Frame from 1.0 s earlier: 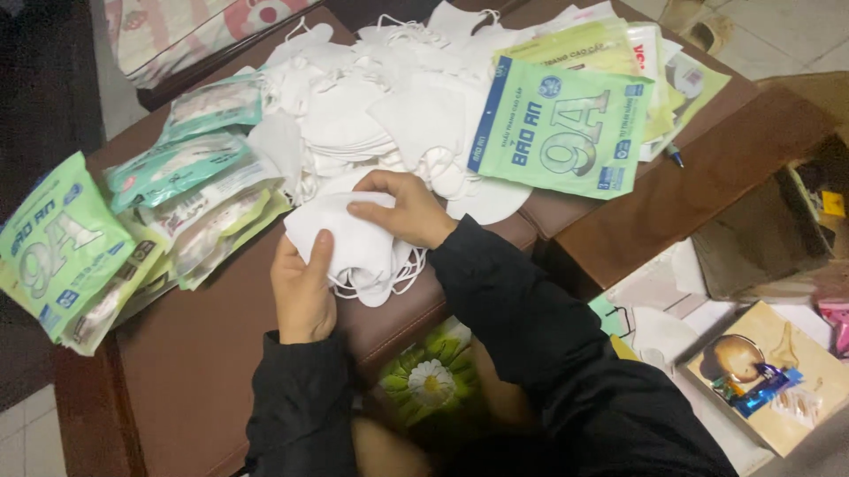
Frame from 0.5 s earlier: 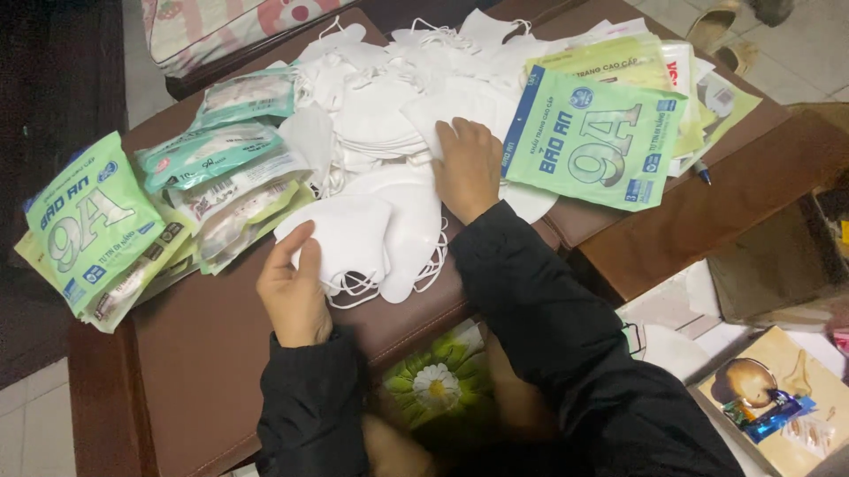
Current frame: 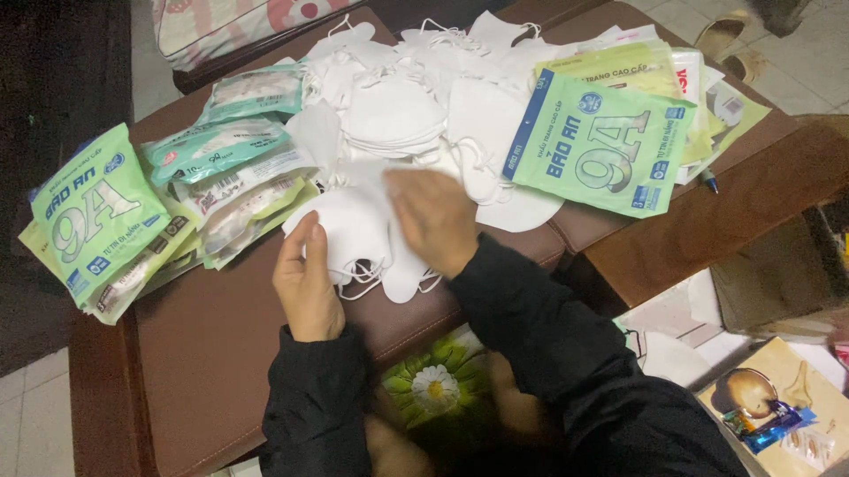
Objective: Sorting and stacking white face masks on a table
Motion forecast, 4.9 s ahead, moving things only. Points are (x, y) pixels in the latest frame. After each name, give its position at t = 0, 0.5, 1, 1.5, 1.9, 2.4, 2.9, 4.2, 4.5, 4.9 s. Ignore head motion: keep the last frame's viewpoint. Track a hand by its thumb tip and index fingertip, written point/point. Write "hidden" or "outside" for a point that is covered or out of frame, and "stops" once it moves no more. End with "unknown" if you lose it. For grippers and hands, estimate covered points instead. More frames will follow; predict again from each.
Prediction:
stack of white face masks: (340, 236) (341, 248) (328, 230) (319, 228) (285, 230) (296, 227) (326, 250) (326, 234) (311, 242) (326, 256)
white face mask: (385, 199) (346, 224) hidden hidden hidden hidden hidden hidden hidden hidden
small bunch of white face masks: (391, 114) (391, 114) (376, 115) (383, 87) (400, 178) (407, 174) (359, 226) hidden hidden hidden
white face mask: hidden hidden hidden hidden hidden hidden (413, 155) (406, 137) (367, 203) (353, 227)
left hand: (316, 229)/(310, 215) (315, 238)/(313, 242) (293, 245)/(286, 228) (281, 244)/(275, 230) (255, 248)/(246, 237) (265, 245)/(258, 234) (316, 233)/(308, 220) (294, 240)/(287, 226) (290, 235)/(290, 226) (286, 231)/(303, 226)
right hand: (394, 195)/(385, 178) (366, 221)/(357, 207) (407, 161)/(387, 110) (423, 106)/(409, 75) (424, 146)/(418, 124) (431, 126)/(425, 120) (380, 177)/(374, 166) (453, 114)/(453, 112) (396, 162)/(398, 156) (381, 178)/(381, 168)

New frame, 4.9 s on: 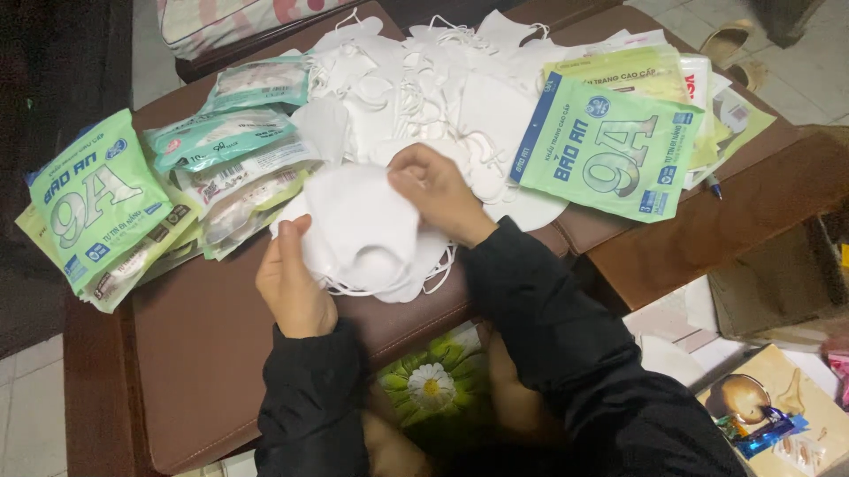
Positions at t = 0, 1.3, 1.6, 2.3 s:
stack of white face masks: (332, 252) (344, 236) (341, 236) (349, 258)
white face mask: hidden (411, 173) (420, 151) (367, 217)
left hand: (292, 225)/(309, 220) (312, 225)/(309, 223) (308, 232)/(271, 214) (314, 221)/(321, 216)
right hand: (390, 174)/(390, 164) (435, 175)/(442, 151) (441, 141)/(453, 130) (383, 187)/(393, 175)

